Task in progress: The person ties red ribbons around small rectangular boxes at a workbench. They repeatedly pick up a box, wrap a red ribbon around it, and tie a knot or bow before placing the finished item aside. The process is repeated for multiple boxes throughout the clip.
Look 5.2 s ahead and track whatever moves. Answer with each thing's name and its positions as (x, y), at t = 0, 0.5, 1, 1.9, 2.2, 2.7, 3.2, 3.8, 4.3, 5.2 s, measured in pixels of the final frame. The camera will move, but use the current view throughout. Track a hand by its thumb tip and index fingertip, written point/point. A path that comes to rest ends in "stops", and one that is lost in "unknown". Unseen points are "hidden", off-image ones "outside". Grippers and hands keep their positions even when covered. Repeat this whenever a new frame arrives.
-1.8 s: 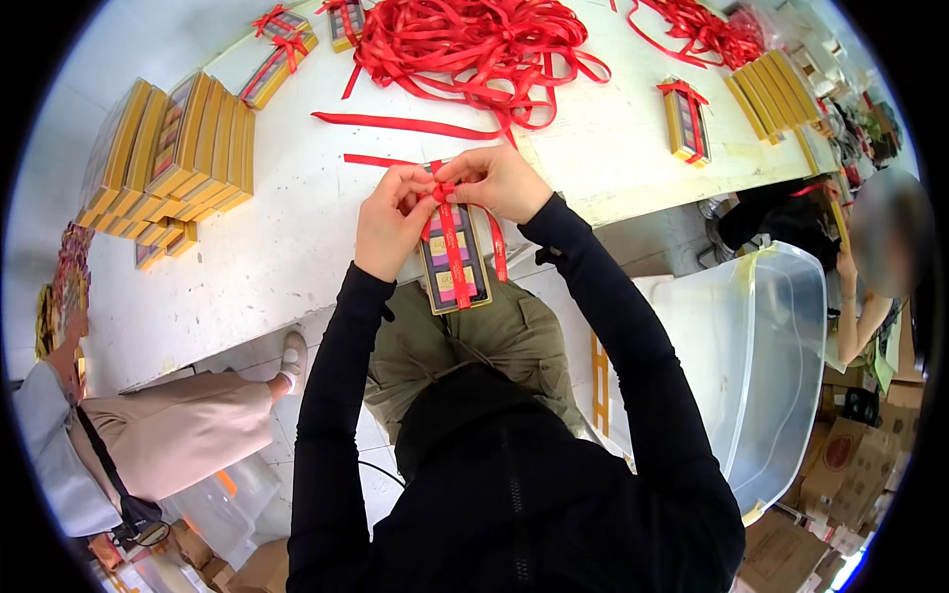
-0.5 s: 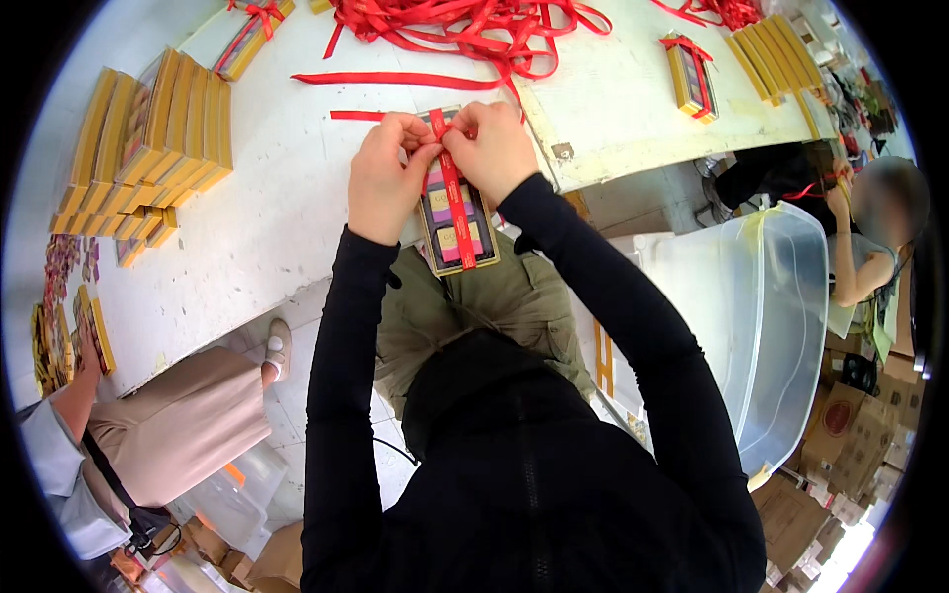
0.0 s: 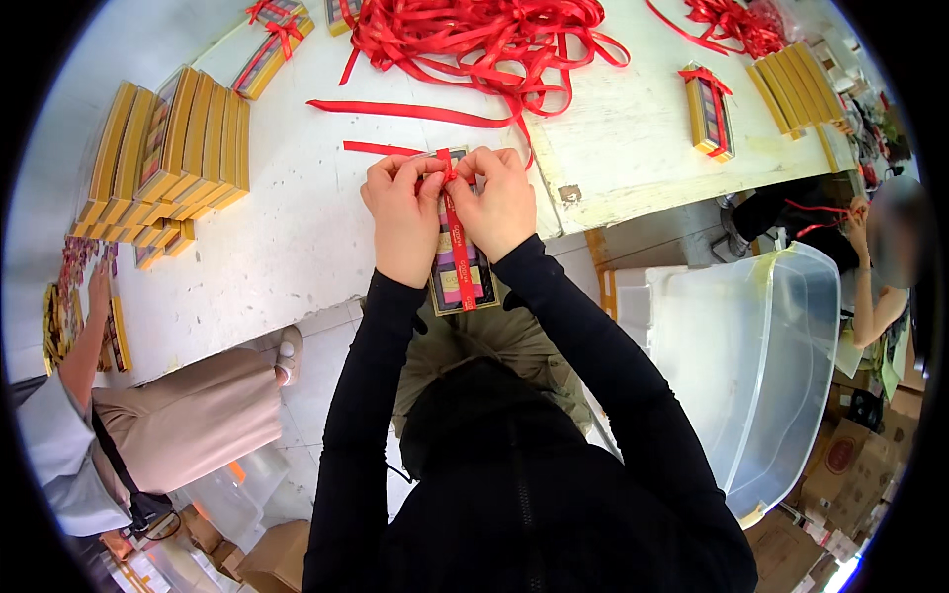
gold chocolate box with clear lid: (457, 237) (451, 235) (453, 229) (456, 226) (459, 222) (346, 141) (238, 26) stops
red satin ribbon: (449, 190) (445, 189) (443, 183) (447, 185) (448, 180) (327, 119) (247, 10) stops
gold chocolate box with clear lid: (165, 130) (165, 130) (165, 130) (165, 130) (165, 130) (165, 130) (228, 183) (549, 178) stops
red satin ribbon: (383, 148) (383, 148) (383, 148) (383, 148) (383, 148) (383, 148) (417, 158) (653, 270) (803, 478) (526, 157)
large pile of red ribbons: (474, 37) (474, 37) (474, 37) (474, 37) (474, 37) (474, 37) (474, 37) (496, 24) (484, 24) (486, 35)
left hand: (437, 179)/(434, 168) (436, 177)/(432, 175) (406, 177)/(402, 180) (401, 179)/(397, 191) (412, 176)/(404, 188) (218, 192)/(175, 197) (286, 225)/(241, 202) (537, 113)/(556, 57) (512, 63)/(494, 19) outside
right hand: (453, 182)/(463, 176) (456, 170)/(461, 174) (467, 159)/(478, 159) (449, 160)/(466, 165) (454, 153)/(467, 157) (361, 192)/(352, 107) (432, 177)/(431, 142) (723, 401)/(707, 392) unknown

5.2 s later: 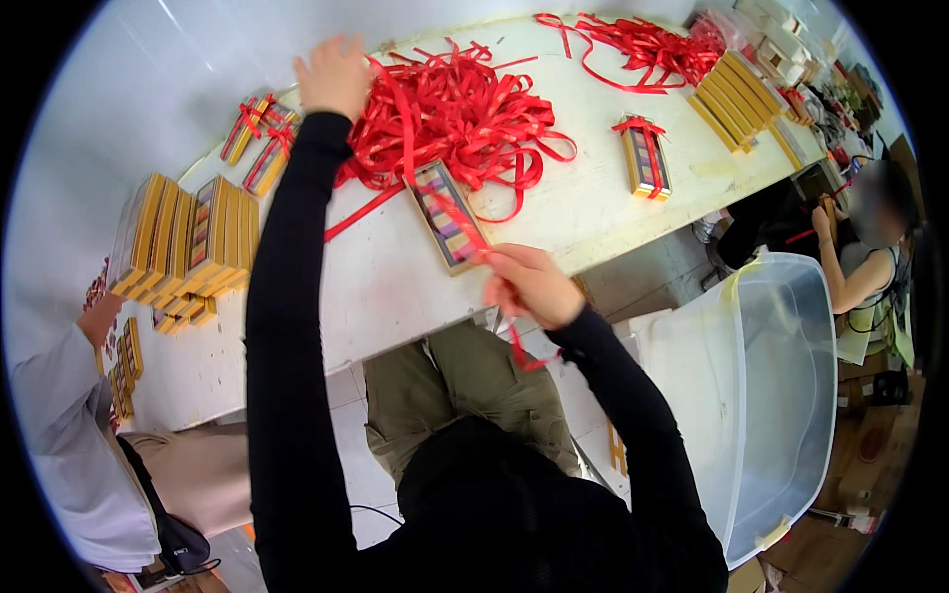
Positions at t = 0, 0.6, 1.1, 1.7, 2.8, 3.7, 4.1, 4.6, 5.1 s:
gold chocolate box with clear lid: (448, 216) (469, 300) (475, 303) (461, 295) (479, 338) (471, 470) (473, 473) (474, 471) (490, 455)
red satin ribbon: (472, 237) (491, 266) (490, 271) (460, 294) (479, 329) (472, 454) (469, 454) (466, 453) (490, 438)
left hand: (366, 57)/(356, 35) (480, 333)/(467, 268) (486, 246)/(481, 257) (412, 283)/(445, 237) (433, 291)/(435, 281) (457, 439)/(462, 415) (461, 430)/(467, 424) (467, 420)/(479, 424) (471, 427)/(476, 411)
right hand: (495, 257)/(474, 260) (495, 350)/(523, 295) (517, 287)/(512, 267) (505, 327)/(492, 298) (527, 391)/(514, 380) (481, 416)/(473, 410) (482, 424)/(482, 414) (498, 423)/(490, 420) (489, 418)/(484, 408)

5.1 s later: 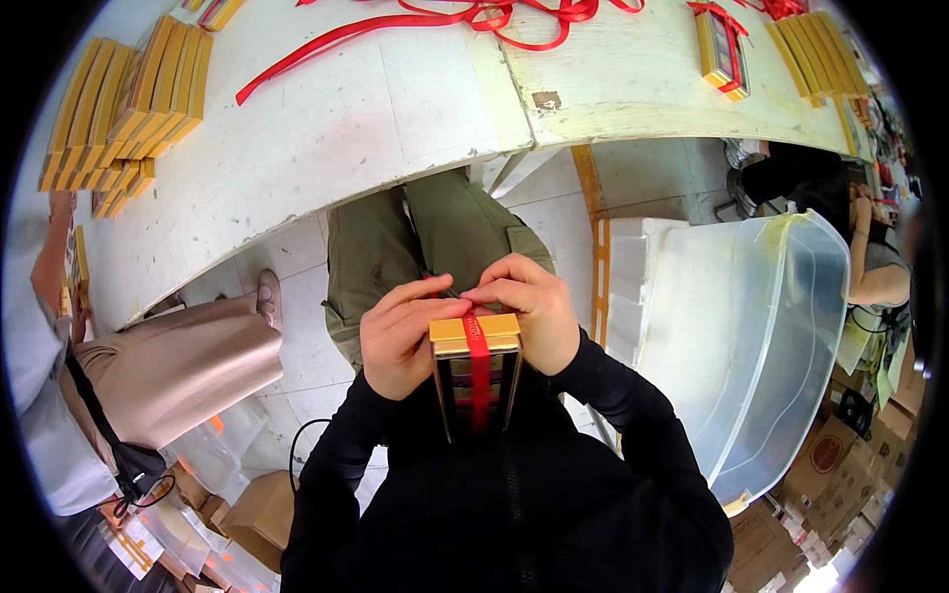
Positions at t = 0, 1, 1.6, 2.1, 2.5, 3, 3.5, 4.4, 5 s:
gold chocolate box with clear lid: (476, 374) (468, 366) (472, 368) (468, 370) (489, 373) (479, 363) (446, 363) (441, 293) (372, 146)
red satin ribbon: (476, 341) (467, 332) (470, 330) (465, 334) (490, 345) (484, 331) (431, 331) (443, 270) (372, 108)
left hand: (451, 321)/(461, 301) (461, 332)/(464, 319) (455, 327)/(457, 315) (441, 331)/(450, 323) (445, 338)/(446, 332) (442, 338)/(441, 324) (430, 337)/(422, 319) (354, 294)/(336, 283) (366, 96)/(368, 72)
right hand: (478, 311)/(473, 297) (485, 277)/(468, 266) (476, 332)/(460, 312) (465, 335)/(453, 315) (475, 361)/(452, 338) (502, 321)/(489, 310) (518, 312)/(508, 302) (469, 254)/(467, 243) (422, 85)/(462, 78)

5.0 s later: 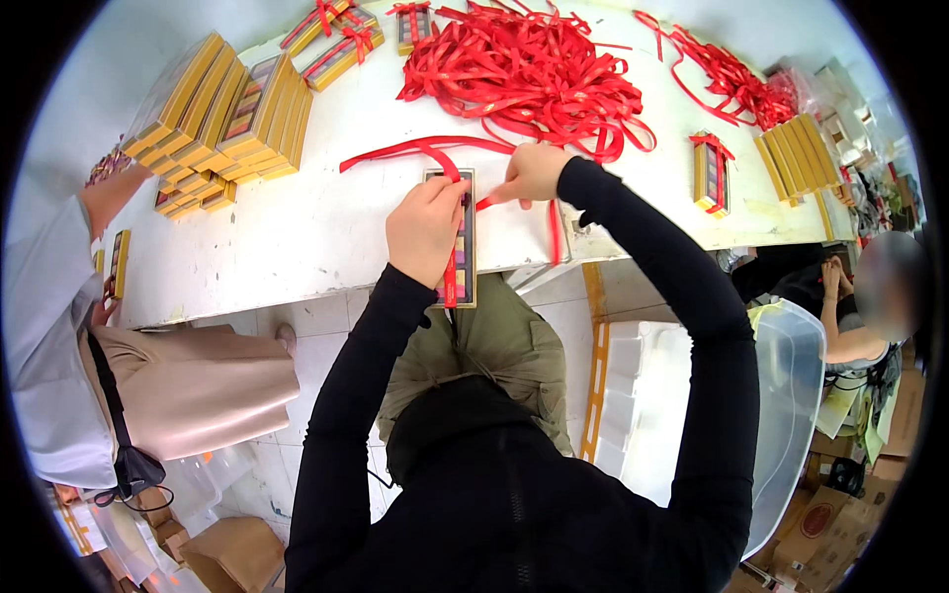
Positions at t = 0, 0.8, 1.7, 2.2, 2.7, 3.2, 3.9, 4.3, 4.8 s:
gold chocolate box with clear lid: (455, 242) (476, 235) (488, 220) (493, 221) (488, 208) (487, 209) (494, 221) (485, 221) (483, 221)
red satin ribbon: (455, 211) (474, 183) (485, 185) (488, 188) (483, 169) (481, 174) (488, 185) stops
left hand: (457, 201)/(462, 183) (476, 181)/(474, 172) (486, 157)/(488, 153) (483, 173)/(495, 170) (473, 165)/(476, 155) (458, 182)/(455, 176) (458, 183)/(453, 203) (466, 194)/(469, 190) (443, 188)/(449, 170)
right hand: (494, 200)/(520, 198) (450, 154)/(455, 169) (493, 175)/(492, 175) (504, 154)/(487, 145) (514, 142)/(504, 133) (518, 143)/(509, 149) (504, 200)/(510, 186) (488, 192)/(507, 191) (486, 205)/(508, 198)

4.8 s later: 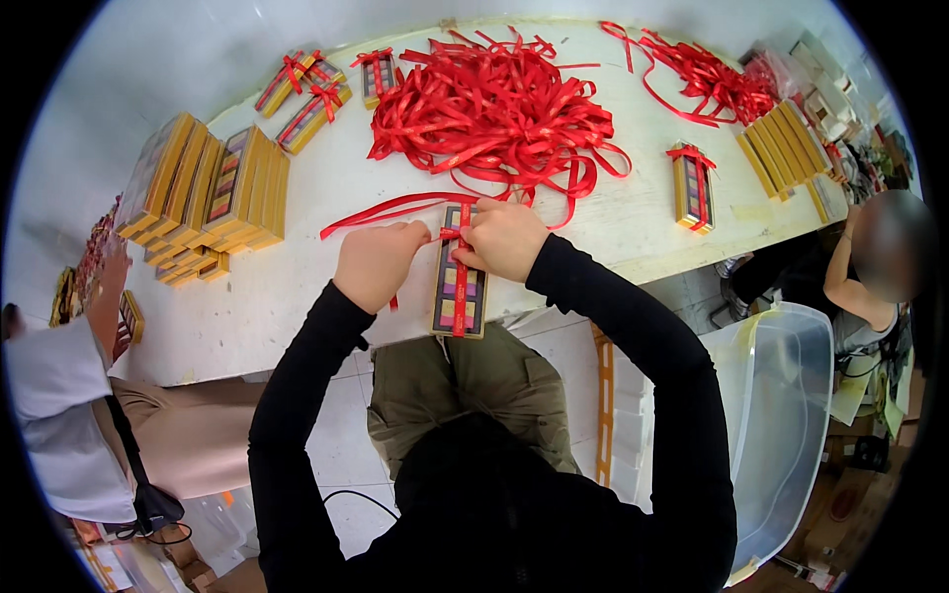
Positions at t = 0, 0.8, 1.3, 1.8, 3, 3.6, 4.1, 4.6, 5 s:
gold chocolate box with clear lid: (460, 274) (457, 281) (479, 277) (489, 277) (492, 282) (490, 278) (492, 279) (488, 277) (484, 275)
left hand: (417, 247)/(422, 228) (458, 239)/(457, 228) (459, 250)/(461, 240) (469, 238)/(451, 208) (463, 241)/(464, 228) (469, 238)/(460, 223) (464, 230)/(458, 210) (459, 233)/(453, 227) (444, 237)/(434, 237)
right hand: (461, 259)/(483, 248) (466, 240)/(485, 249) (442, 180)/(435, 182) (451, 168)/(444, 166) (478, 232)/(469, 217) (483, 229)/(481, 221) (481, 232)/(490, 223) (479, 229)/(483, 214) (489, 217)/(500, 223)

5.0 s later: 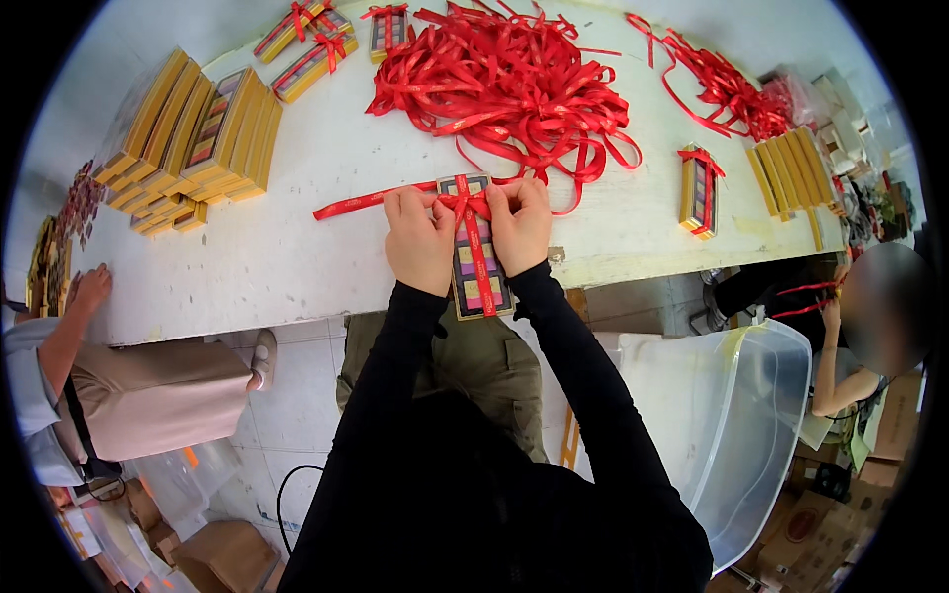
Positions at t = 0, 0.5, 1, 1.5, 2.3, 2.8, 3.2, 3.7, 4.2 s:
gold chocolate box with clear lid: (474, 249) (472, 250) (472, 247) (369, 108) (356, 43) stops
red satin ribbon: (467, 206) (471, 205) (476, 205) (364, 78) (372, 26) stops
gold chocolate box with clear lid: (215, 120) (215, 120) (215, 120) (215, 120) (383, 197) (471, 223) stops
red satin ribbon: (371, 199) (371, 199) (371, 199) (371, 199) (478, 247) (628, 293) (588, 242) (773, 245) (679, 237)
large pile of red ribbons: (501, 85) (501, 85) (501, 85) (501, 85) (501, 85) (512, 79) (515, 78) (493, 41) (536, 64)
left hand: (439, 205)/(428, 203) (448, 192)/(432, 204) (460, 198)/(442, 173) (304, 246)/(273, 219) (409, 273)/(401, 242) (545, 138)/(558, 108) (547, 144)/(558, 113) (479, 4)/outside (668, 252)/(665, 248)
right hand: (489, 189)/(500, 197) (498, 196)/(507, 203) (479, 242)/(520, 204) (347, 167)/(382, 100) (523, 245)/(520, 247) (694, 289)/(675, 306) (591, 167)/(595, 172) (873, 342)/(867, 338) (736, 231)/(720, 259)

